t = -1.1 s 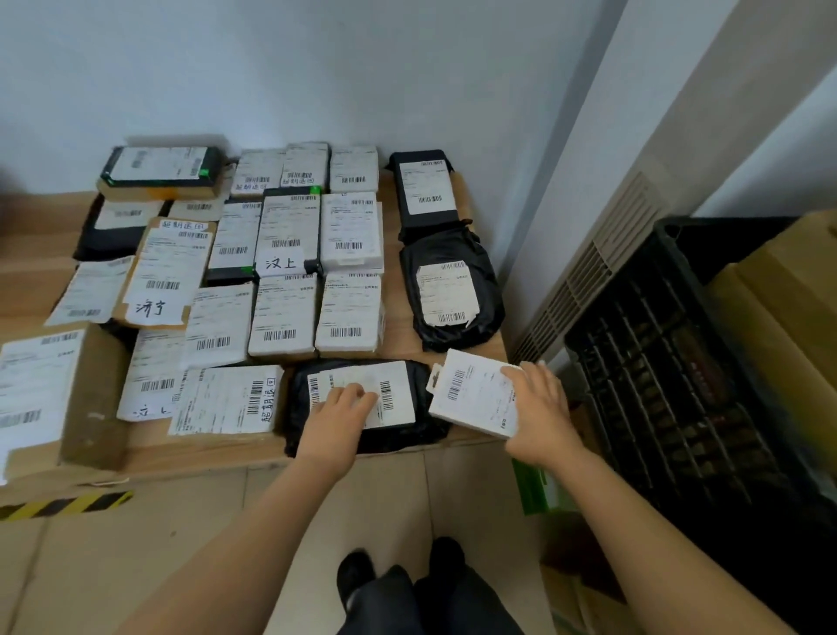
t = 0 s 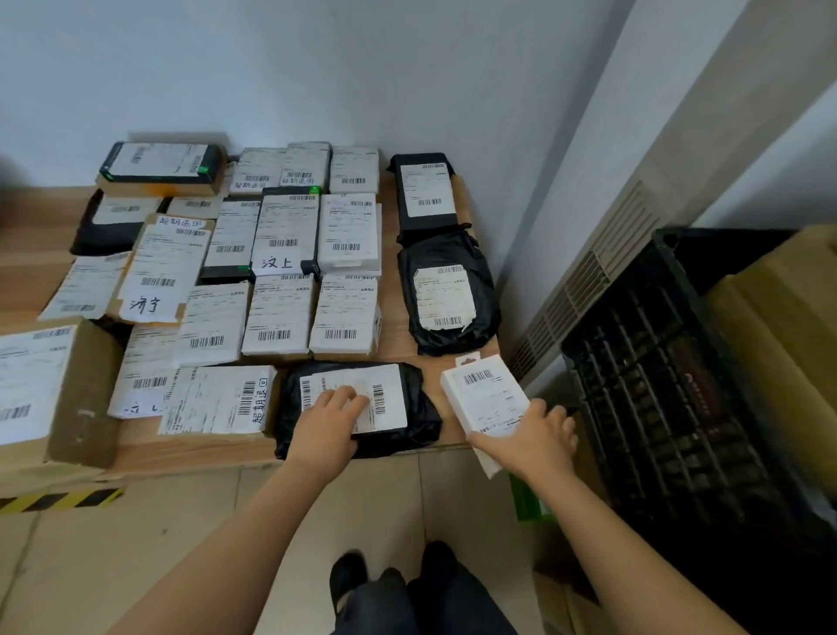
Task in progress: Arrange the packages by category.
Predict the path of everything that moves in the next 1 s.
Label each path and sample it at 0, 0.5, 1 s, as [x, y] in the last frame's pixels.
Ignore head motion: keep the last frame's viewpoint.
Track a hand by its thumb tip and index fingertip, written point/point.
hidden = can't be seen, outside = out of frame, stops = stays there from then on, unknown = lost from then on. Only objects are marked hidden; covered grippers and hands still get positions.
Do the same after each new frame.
small white box with hang tab and shipping label: [488, 405] [454, 381] [458, 388]
left hand: [354, 436]/[365, 395] [349, 429]/[364, 391] [341, 431]/[345, 390]
right hand: [468, 432]/[535, 402] [421, 400]/[487, 377] [408, 387]/[427, 358]

